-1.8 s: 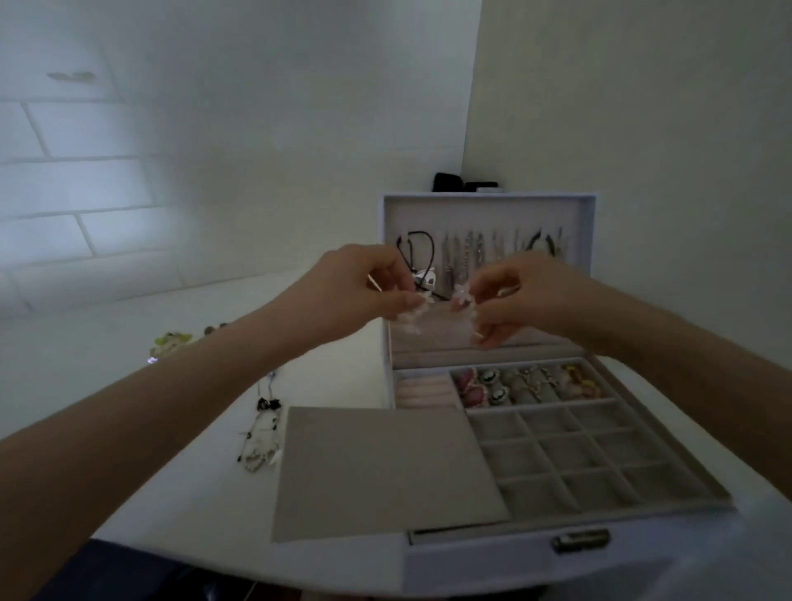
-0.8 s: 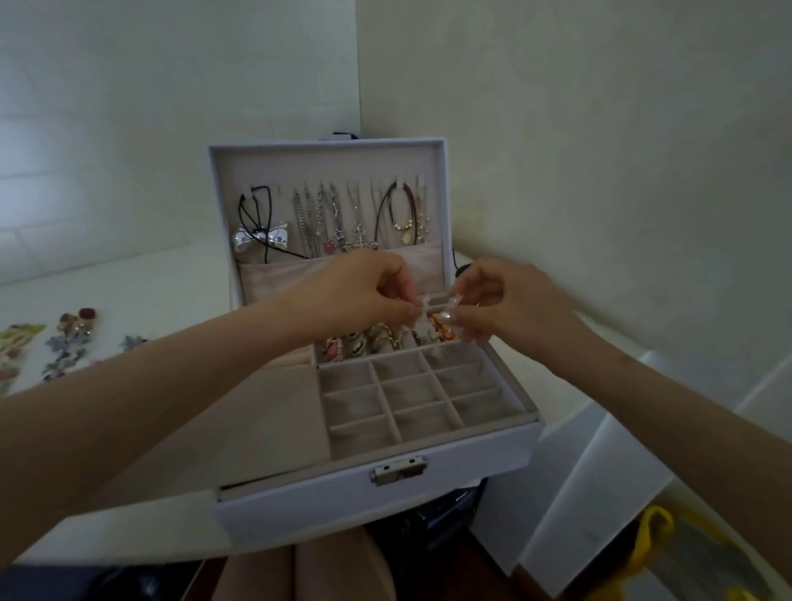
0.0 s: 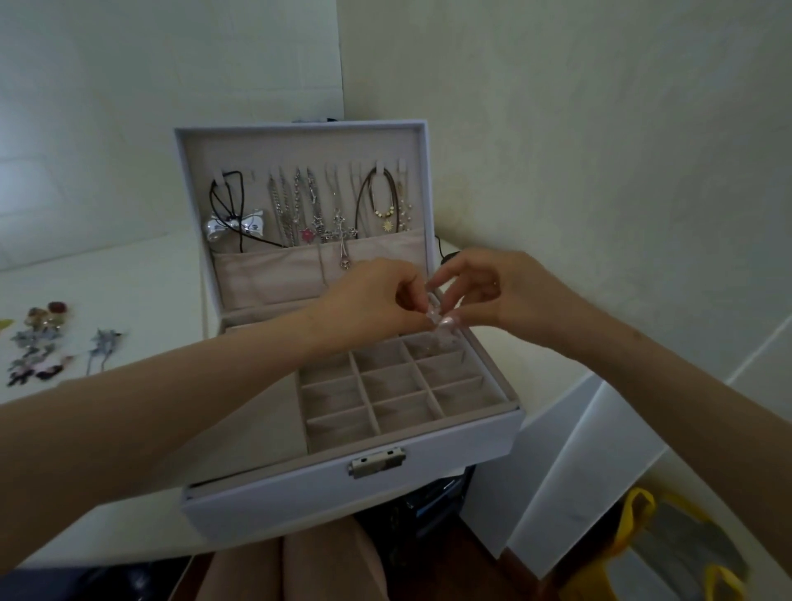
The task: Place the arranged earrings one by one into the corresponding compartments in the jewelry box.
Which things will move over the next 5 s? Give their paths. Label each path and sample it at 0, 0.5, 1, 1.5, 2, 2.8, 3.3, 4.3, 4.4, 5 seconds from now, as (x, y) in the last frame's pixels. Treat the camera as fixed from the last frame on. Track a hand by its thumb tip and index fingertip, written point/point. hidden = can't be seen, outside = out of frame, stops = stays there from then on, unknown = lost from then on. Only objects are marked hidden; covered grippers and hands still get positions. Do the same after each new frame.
pale pink dangling earring: (434, 312) (430, 329) (418, 343) (420, 346) (425, 340) (427, 344) stops
pale pink dangling earring: (444, 331) (442, 309) (436, 341) (440, 341) (441, 337) (444, 337) stops
left hand: (438, 323)/(426, 314) (427, 334)/(428, 330) (396, 319)/(417, 317) (412, 339)/(436, 344) (425, 336)/(420, 324) (430, 347)/(433, 339) (430, 344)/(438, 338) (430, 346)/(426, 338) (430, 349)/(428, 340) (435, 350)/(448, 346)
right hand: (440, 328)/(430, 294) (436, 309)/(431, 293) (433, 340)/(416, 327) (433, 332)/(431, 330) (435, 333)/(434, 325) (438, 329)/(430, 326) (441, 325)/(446, 325) (443, 340)/(446, 333) (437, 340)/(453, 332) (444, 332)/(429, 336)

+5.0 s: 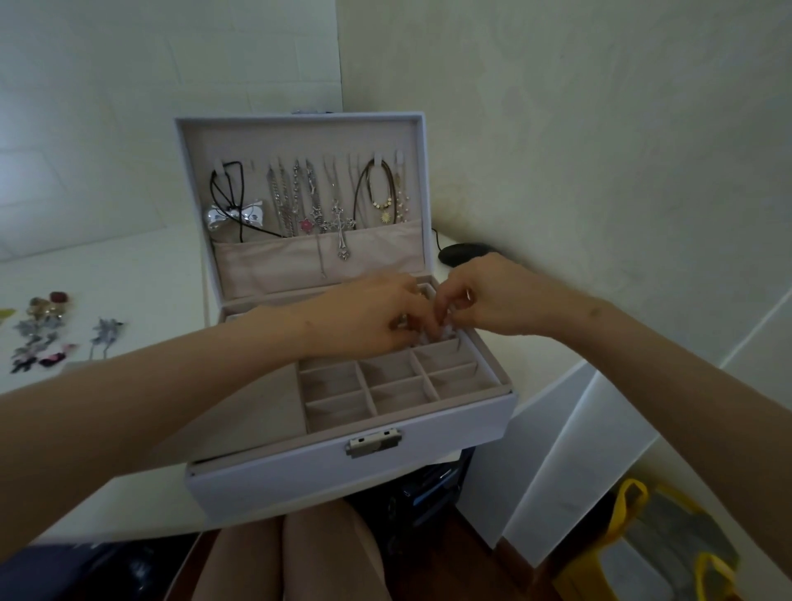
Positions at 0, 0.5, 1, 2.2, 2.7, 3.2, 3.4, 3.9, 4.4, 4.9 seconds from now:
pale pink dangling earring: (445, 328) (441, 332) (438, 327) (440, 328) (450, 317) (448, 311) (455, 300) (450, 307) (449, 297) hidden
left hand: (432, 337)/(444, 334) (420, 327)/(427, 317) (420, 335)/(421, 327) (394, 319)/(427, 316) (418, 363)/(457, 321) (418, 359)/(453, 315) (429, 361)/(461, 319) (439, 372)/(461, 318) (436, 376)/(462, 322) (418, 354)/(442, 293)
right hand: (440, 321)/(425, 325) (439, 333)/(428, 332) (427, 325)/(423, 317) (432, 325)/(432, 321) (441, 312)/(444, 312) (445, 300)/(446, 303) (450, 288)/(449, 291) (442, 294)/(441, 297) (441, 286)/(440, 289) (414, 262)/(409, 263)

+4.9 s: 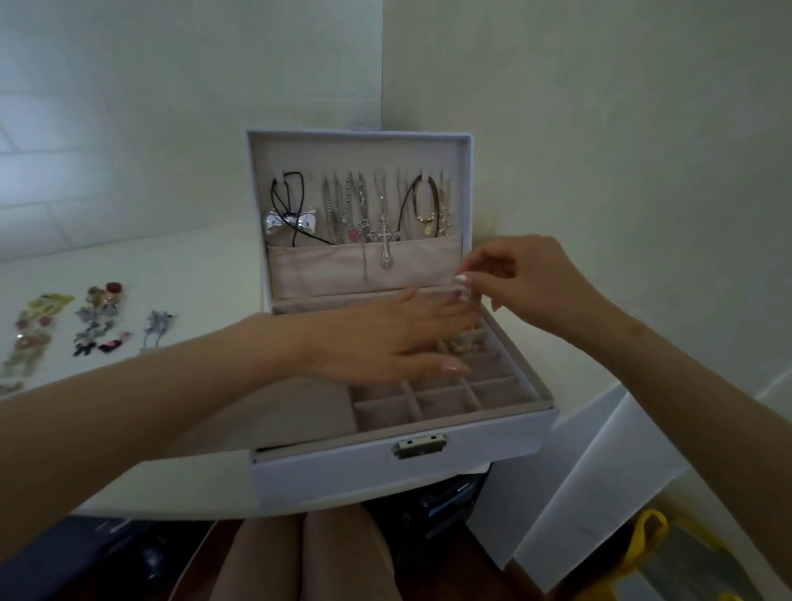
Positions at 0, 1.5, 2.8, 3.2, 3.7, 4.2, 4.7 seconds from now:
blue star dangling earring: (152, 322) (152, 311) (374, 292) (381, 306) (391, 304) (388, 299) (416, 309)
blue star dangling earring: (165, 321) (182, 310) (423, 352) (431, 344) (417, 345) (419, 346) (425, 348)
left hand: (465, 363)/(485, 306) (159, 297)/(154, 300) (386, 290)/(397, 284) (394, 297)/(404, 291) (389, 302)/(397, 289) (389, 302)/(396, 290) (419, 319)/(419, 301)
right hand: (459, 276)/(454, 276) (167, 286)/(170, 289) (418, 348)/(410, 346) (430, 337)/(418, 340) (412, 340)/(400, 313) (415, 341)/(389, 290) (417, 341)/(407, 289)

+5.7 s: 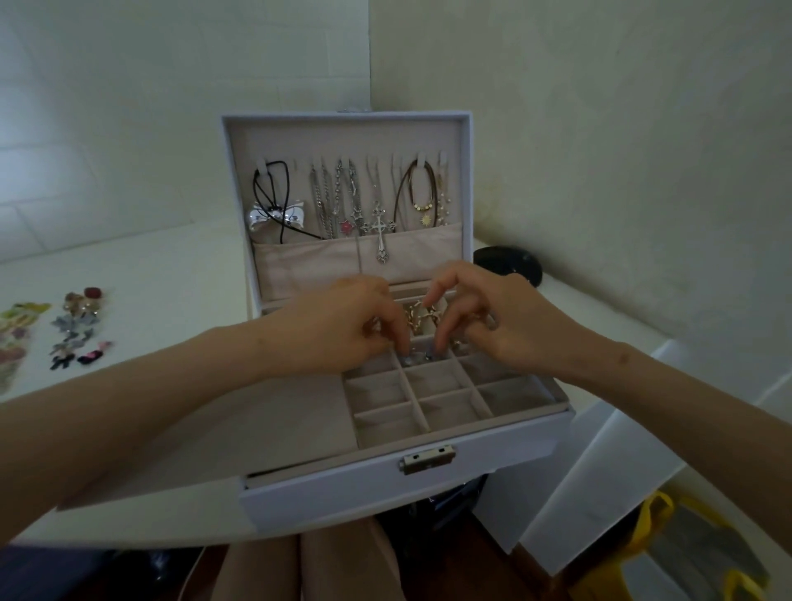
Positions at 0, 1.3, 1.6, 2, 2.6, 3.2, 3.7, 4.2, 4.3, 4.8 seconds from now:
black bow dangling earring: hidden (138, 389) (134, 383) (99, 313) (305, 267) (361, 335) (371, 367) stops
black bow dangling earring: hidden (163, 375) (171, 375) (150, 312) (372, 293) (390, 310) (367, 320) (385, 367) stops
left hand: (389, 339)/(414, 348) (136, 367)/(131, 355) (131, 364)/(118, 354) (99, 307)/(76, 300) (309, 279)/(304, 256) (362, 343)/(370, 327) (345, 329)/(352, 316) (334, 322)/(343, 319) (323, 317)/(343, 321) (234, 286)/(213, 283)
right hand: (460, 325)/(425, 306) (129, 371)/(150, 354) (145, 375)/(151, 352) (125, 305)/(112, 294) (355, 304)/(351, 292) (390, 308)/(389, 300) (366, 319)/(361, 304) (380, 337)/(361, 346) (398, 328)/(369, 351) (267, 308)/(241, 316)

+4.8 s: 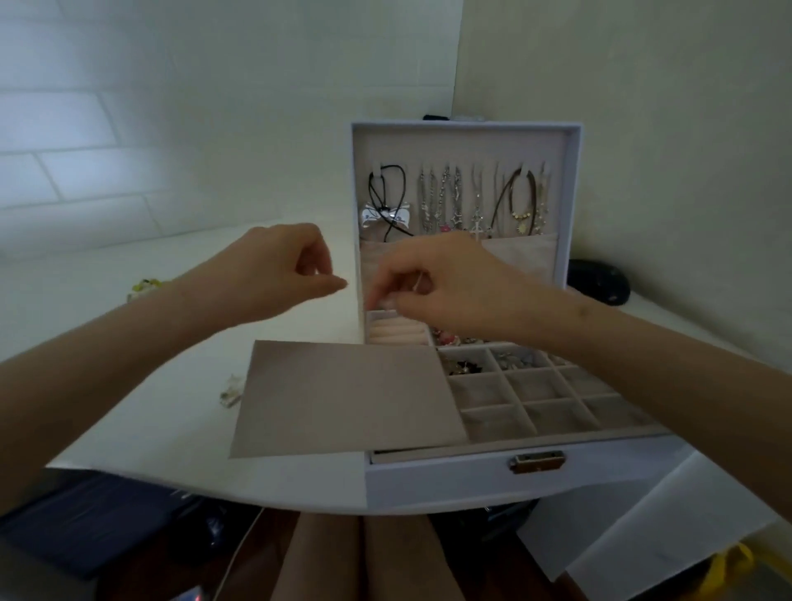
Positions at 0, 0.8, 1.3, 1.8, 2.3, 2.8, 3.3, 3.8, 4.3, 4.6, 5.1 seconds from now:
pearl heart earring: (229, 397) (236, 345) (242, 306) (449, 364) (466, 399) stops
pearl heart earring: hidden (254, 389) (276, 308) (466, 362) (490, 394) stops
left hand: (349, 278)/(331, 274) (245, 383)/(234, 370) (250, 296)/(253, 295) (453, 351)/(453, 322) (474, 386)/(483, 355) (485, 380)/(485, 351) (458, 348)/(467, 335) (441, 376)/(473, 369) (407, 317)/(410, 309) (235, 250)/(229, 253) (185, 268)/(185, 263)
right hand: (385, 300)/(364, 305) (242, 389)/(239, 377) (272, 298)/(267, 297) (462, 353)/(462, 311) (491, 382)/(492, 338) (495, 385)/(488, 348) (493, 371)/(482, 338) (486, 366)/(478, 356) (436, 317)/(432, 308) (289, 266)/(277, 269) (208, 268)/(214, 265)

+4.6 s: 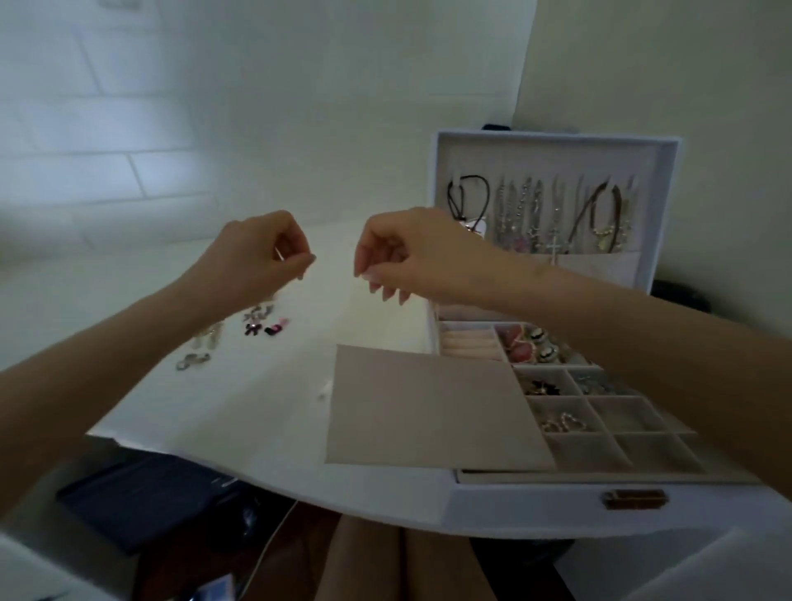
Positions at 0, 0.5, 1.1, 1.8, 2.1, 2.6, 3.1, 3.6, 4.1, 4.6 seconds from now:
white jewelry box: (563, 341) (563, 341) (563, 341) (563, 341) (563, 341) (563, 341) (539, 347) (542, 334) (436, 298) (421, 291)
beige cover panel: (431, 410) (431, 410) (431, 410) (431, 410) (431, 410) (431, 410) (431, 410) (431, 410) (298, 351) (264, 354)
dark red stud earring: (252, 275) (252, 275) (257, 268) (405, 259) (577, 349) hidden hidden hidden hidden hidden
dark red stud earring: (267, 274) (267, 274) (270, 270) (456, 257) (608, 356) hidden hidden hidden hidden hidden
left hand: (313, 252)/(307, 255) (251, 266)/(251, 261) (262, 268)/(256, 260) (412, 255)/(422, 250) (583, 348)/(588, 336) (627, 414)/(616, 395) (709, 500)/(646, 449) (628, 497)/(659, 444) (482, 435)/(488, 397) (479, 369)/(469, 335)
right hand: (369, 272)/(358, 274) (272, 267)/(277, 264) (277, 267)/(273, 265) (446, 271)/(451, 258) (596, 367)/(604, 357) (611, 414)/(621, 411) (637, 321)/(650, 306) (640, 310)/(644, 327) (532, 281)/(544, 301) (497, 264)/(504, 270)

